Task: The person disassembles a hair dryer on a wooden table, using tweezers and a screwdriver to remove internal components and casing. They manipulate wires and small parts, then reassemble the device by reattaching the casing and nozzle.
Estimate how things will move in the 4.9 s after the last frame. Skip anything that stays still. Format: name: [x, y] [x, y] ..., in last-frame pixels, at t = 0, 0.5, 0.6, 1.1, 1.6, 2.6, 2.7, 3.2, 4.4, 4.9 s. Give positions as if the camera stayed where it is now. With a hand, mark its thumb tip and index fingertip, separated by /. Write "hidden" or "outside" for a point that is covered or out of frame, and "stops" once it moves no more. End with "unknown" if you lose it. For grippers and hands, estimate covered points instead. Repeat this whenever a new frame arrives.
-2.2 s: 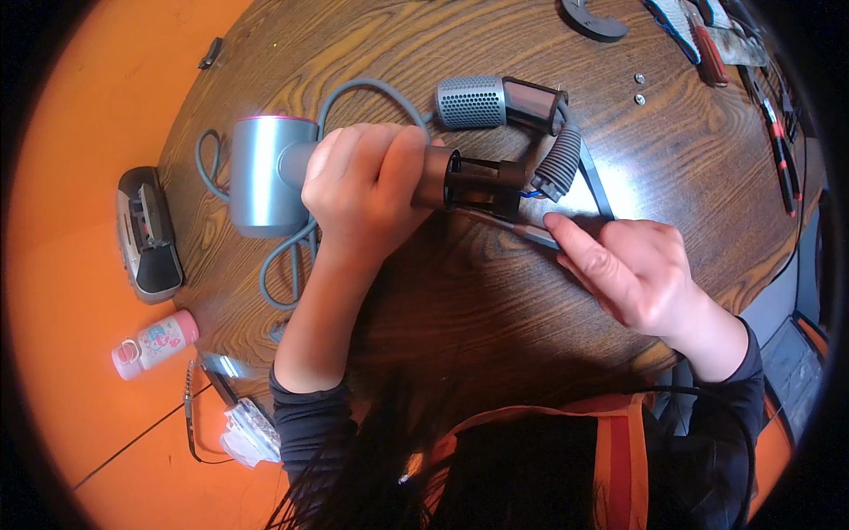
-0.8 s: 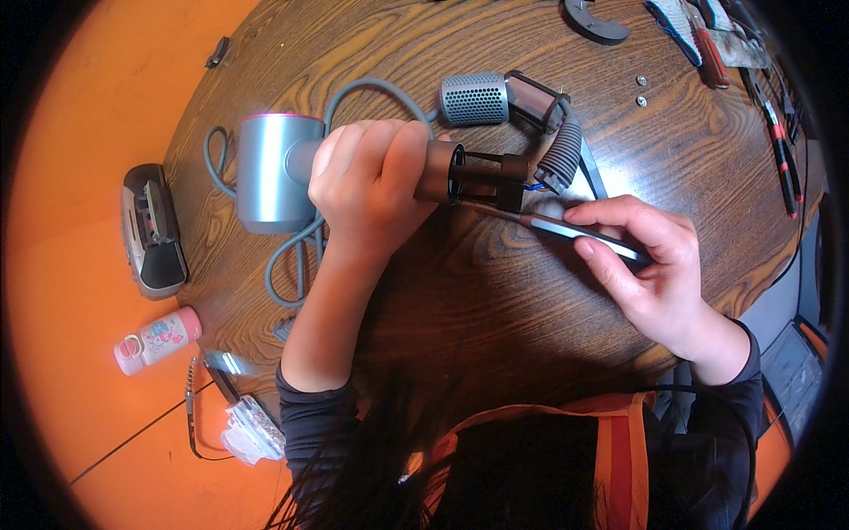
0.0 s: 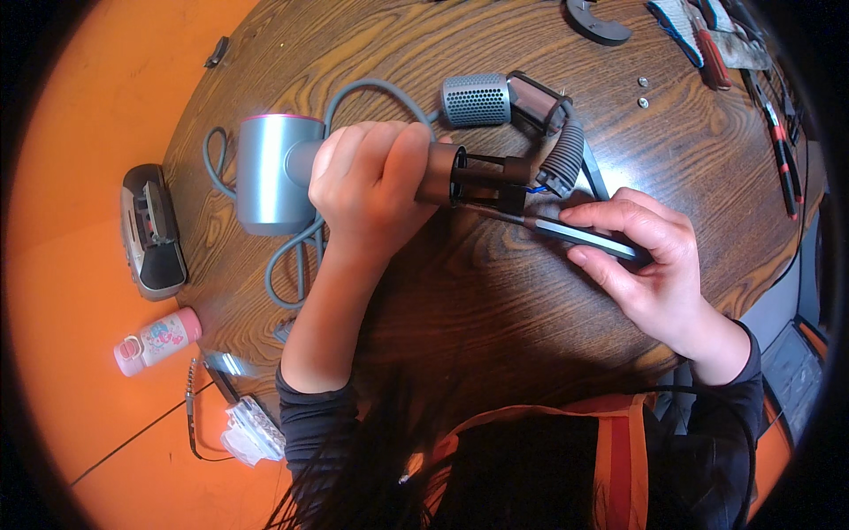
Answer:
grey precision screwdriver: [578, 236] [578, 236] [575, 238] [580, 234] [583, 236] [577, 233] [581, 236] [585, 238] [672, 92] [686, 110]
thin screwdriver bit: [491, 212] [490, 212] [490, 212] [492, 209] [493, 210] [492, 209] [494, 210] [496, 211] [628, 49] [636, 64]
left hand: [434, 142]/[423, 136] [433, 142]/[425, 137] [436, 142]/[426, 137] [439, 137]/[423, 138] [433, 143]/[425, 135] [436, 138]/[421, 140] [436, 138]/[421, 140] [436, 138]/[423, 140] [633, 255]/[641, 217] [643, 119]/[623, 118]
right hand: [574, 251]/[570, 215] [589, 239]/[585, 205] [588, 241]/[573, 231] [586, 243]/[582, 206] [585, 246]/[579, 217] [578, 250]/[572, 215] [585, 243]/[582, 207] [589, 247]/[587, 225] [685, 116]/[683, 99] [685, 119]/[681, 103]

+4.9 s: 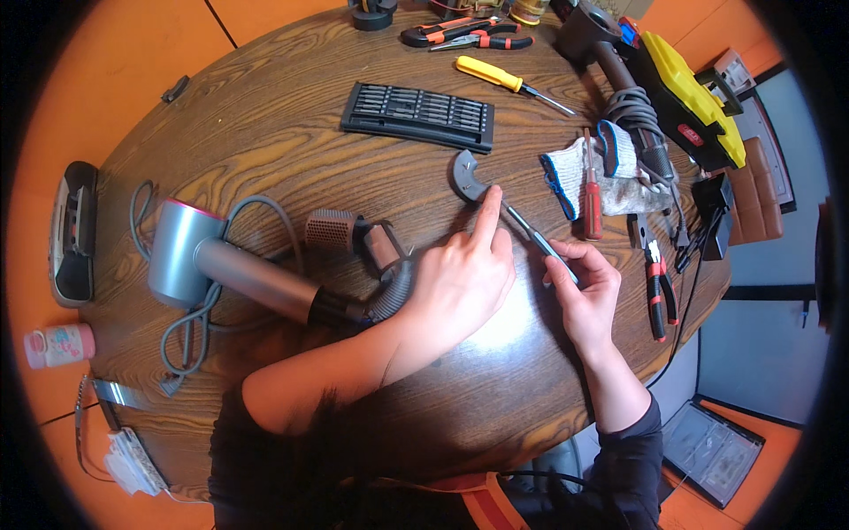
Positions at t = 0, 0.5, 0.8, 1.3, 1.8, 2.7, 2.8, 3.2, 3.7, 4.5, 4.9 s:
grey precision screwdriver: [550, 252] [588, 232] [555, 203] [545, 181] [565, 184] [460, 353] [456, 361] [454, 358] [439, 374] stops
thin screwdriver bit: [511, 209] [505, 209] [505, 209] [526, 207] [522, 220] [380, 345] [377, 344] [374, 347] [375, 377] [388, 378] [369, 389]
left hand: [502, 260]/[482, 258] [498, 252]/[473, 254] [498, 252]/[474, 252] [495, 247]/[470, 250] [513, 307]/[510, 287] [370, 340]/[366, 366] [364, 337]/[358, 364] [362, 342]/[364, 364] [375, 373]/[358, 382] [340, 364]/[336, 340] [327, 334]/[317, 314]
right hand: [547, 261]/[548, 245] [594, 263]/[598, 241] [541, 238]/[531, 220] [530, 215]/[536, 215] [531, 232]/[533, 222] [457, 369]/[457, 335] [458, 374]/[460, 347] [462, 371]/[462, 353] [448, 387]/[441, 361] [451, 379]/[449, 365] [461, 342]/[438, 323]

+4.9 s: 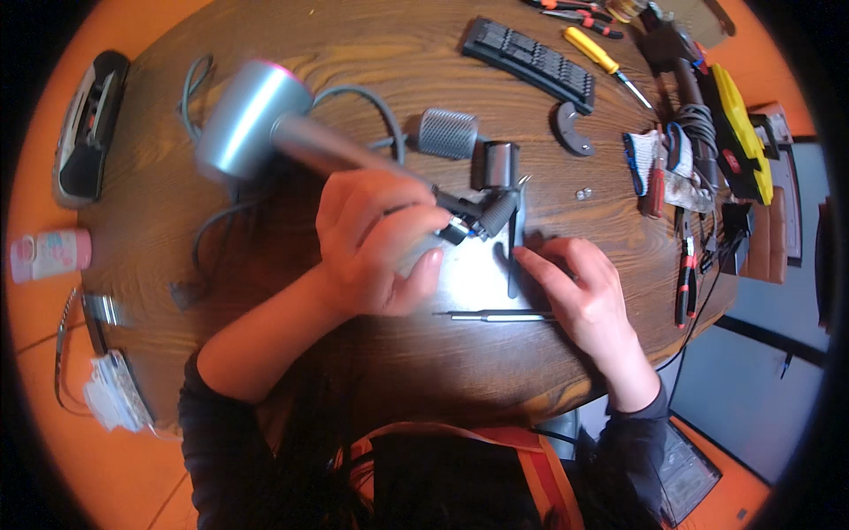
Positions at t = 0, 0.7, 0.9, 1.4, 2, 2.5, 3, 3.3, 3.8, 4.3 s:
grey and pink hair dryer: [287, 132] [287, 132] [287, 132] [291, 133] [246, 149] [241, 150] [243, 151] [240, 154] [249, 156] [252, 159]
grey tubular handle sleeve: [348, 159] [348, 159] [348, 159] [354, 168] [319, 164] [315, 164] [319, 168] [318, 171] [327, 175] [331, 179]
black curved tweezers: [516, 241] [621, 92] [575, 60] [582, 62] stops
black plastic frame clip: [499, 166] [499, 166] [499, 166] [499, 166] [499, 166] [502, 108] [487, 111] stops
left hand: [430, 243]/[439, 215] [429, 235]/[434, 213] [428, 227]/[435, 201] [426, 242]/[442, 176] [405, 195]/[421, 170] [404, 189]/[417, 173] [400, 199]/[418, 172] [405, 206]/[417, 189] [405, 199]/[415, 186] [413, 200]/[404, 174]
right hand: [536, 283]/[523, 258] [620, 99]/[623, 95] [590, 73]/[592, 67] [494, 248]/[495, 197] [483, 194]/[473, 164] [508, 123]/[509, 100] [434, 251]/[448, 186] [446, 257]/[452, 203] stops

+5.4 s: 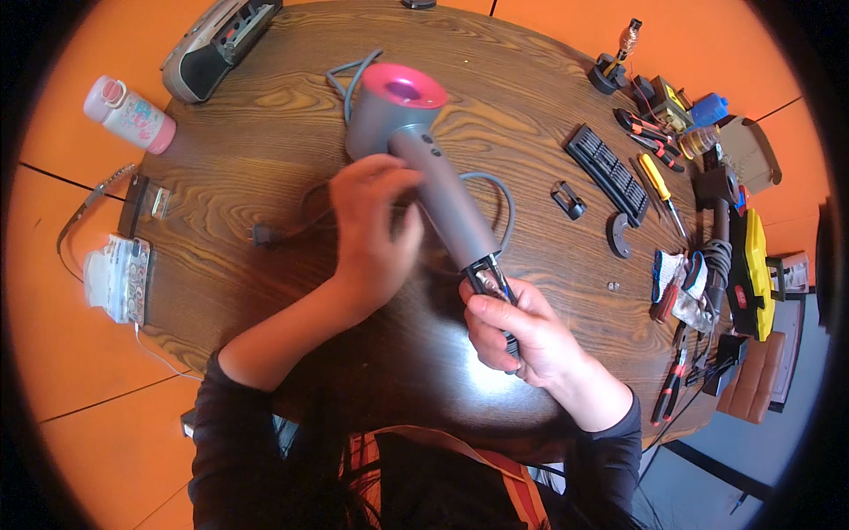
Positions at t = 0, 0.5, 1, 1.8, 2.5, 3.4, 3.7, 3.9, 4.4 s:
grey and pink hair dryer: [410, 143] [409, 159] [398, 165] [631, 148] [765, 206] [751, 249] [686, 351] [667, 360] [678, 365]
grey tubular handle sleeve: [448, 201] [429, 225] [427, 234] [547, 234] [681, 223] [652, 277] [606, 350] [597, 349] [582, 334]
curved black button cover: hidden hidden hidden hidden [750, 191] [731, 240] [676, 349] [654, 358] [664, 364]
left hand: [413, 206]/[418, 177] [441, 167]/[442, 172] [443, 194]/[432, 184] [602, 251]/[602, 195] [627, 298]/[634, 198] [549, 352]/[605, 233] [528, 370]/[562, 318] [525, 359]/[562, 314] [509, 348]/[546, 303]
right hand: [475, 297]/[467, 303] [432, 327]/[434, 326] [433, 317]/[439, 328] [721, 209]/[624, 93] [794, 218]/[766, 166] [777, 272]/[755, 212] [705, 371]/[688, 318] [678, 364]/[670, 325] [686, 367]/[684, 335]

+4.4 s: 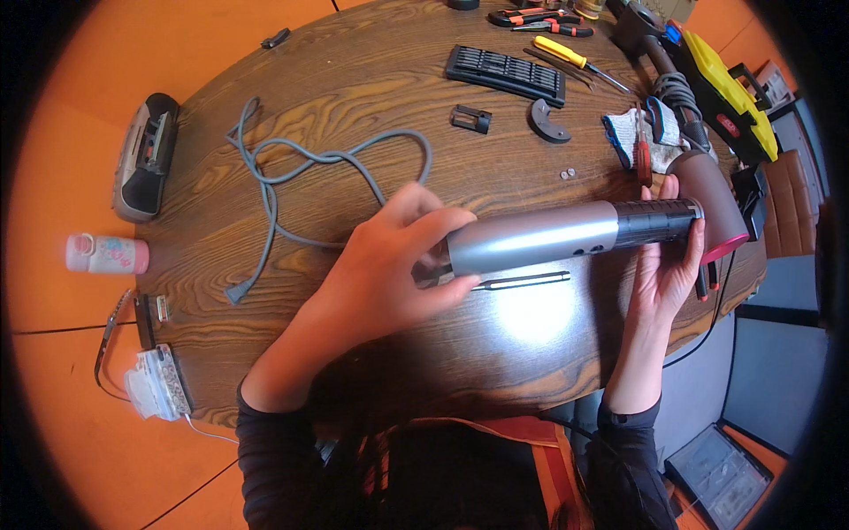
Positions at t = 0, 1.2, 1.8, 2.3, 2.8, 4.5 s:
grey and pink hair dryer: [677, 220] [716, 237] [728, 236] [692, 205] [460, 166] [382, 188]
grey tubular handle sleeve: [533, 238] [360, 210] [285, 225] [270, 242] [281, 309] [273, 287]
grey precision screwdriver: [523, 281] [523, 281] [523, 281] [523, 281] [523, 281] [497, 265]
thin screwdriver bit: [467, 289] [467, 289] [467, 289] [467, 289] hidden [452, 264]
grey power cord: [308, 159] [246, 171] [240, 199] [240, 205] [235, 235] [236, 234]
curved black button cover: [673, 229] hidden hidden hidden [465, 182] [389, 202]
left hand: [463, 288]/[473, 226] [308, 254]/[300, 197] [247, 261]/[241, 225] [233, 263]/[228, 231] [237, 289]/[245, 260] [405, 310]/[401, 260]
right hand: [697, 221]/[678, 189] [740, 249]/[731, 220] [747, 249]/[737, 218] [716, 205]/[696, 172] [453, 129]/[455, 119] [519, 276]/[520, 260]

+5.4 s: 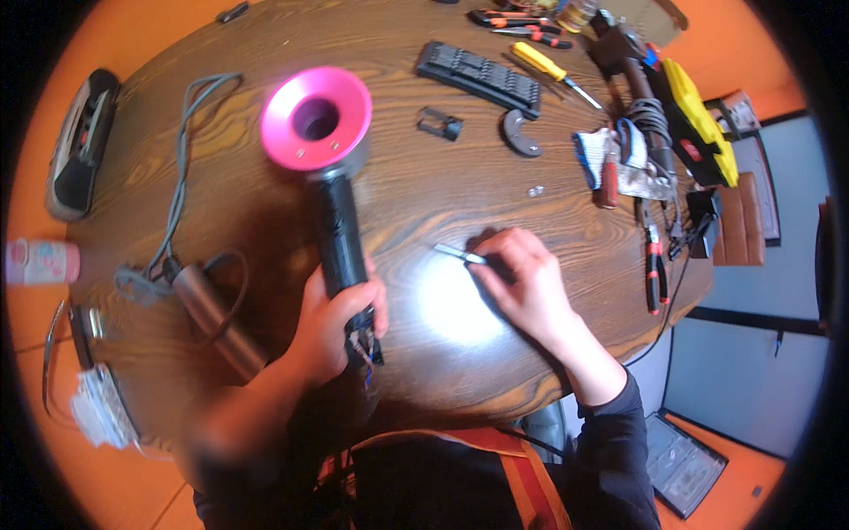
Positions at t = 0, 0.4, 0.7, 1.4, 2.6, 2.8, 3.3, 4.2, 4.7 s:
grey and pink hair dryer: [332, 188] [330, 203] [338, 194] [347, 188] [359, 189] [359, 190] [346, 193] [345, 189] [353, 181]
grey precision screwdriver: [467, 257] [486, 265] [486, 265] [486, 265] [486, 265] [486, 265] [486, 265] [486, 265] hidden
black curved tweezers: [536, 76] [536, 76] [543, 82] [445, 209] [409, 318] [404, 319] [400, 309] [432, 273] [328, 330]
curved black button cover: [337, 212] [334, 221] [347, 220] [377, 207] [407, 213] [410, 214] [384, 207] [409, 205] [409, 205]
left hand: [372, 287]/[369, 266] [370, 297]/[368, 271] [381, 300]/[379, 274] [399, 296]/[388, 273] [419, 305]/[389, 262] [420, 308]/[390, 261] [411, 307]/[383, 260] [414, 301]/[389, 266] [420, 296]/[399, 248]
right hand: [478, 269]/[483, 253] [557, 92]/[554, 72] [554, 92]/[551, 83] [470, 218]/[506, 168] [412, 301]/[418, 308] [413, 300]/[410, 306] [426, 309]/[382, 295] [440, 236]/[431, 248] [354, 342]/[332, 309]

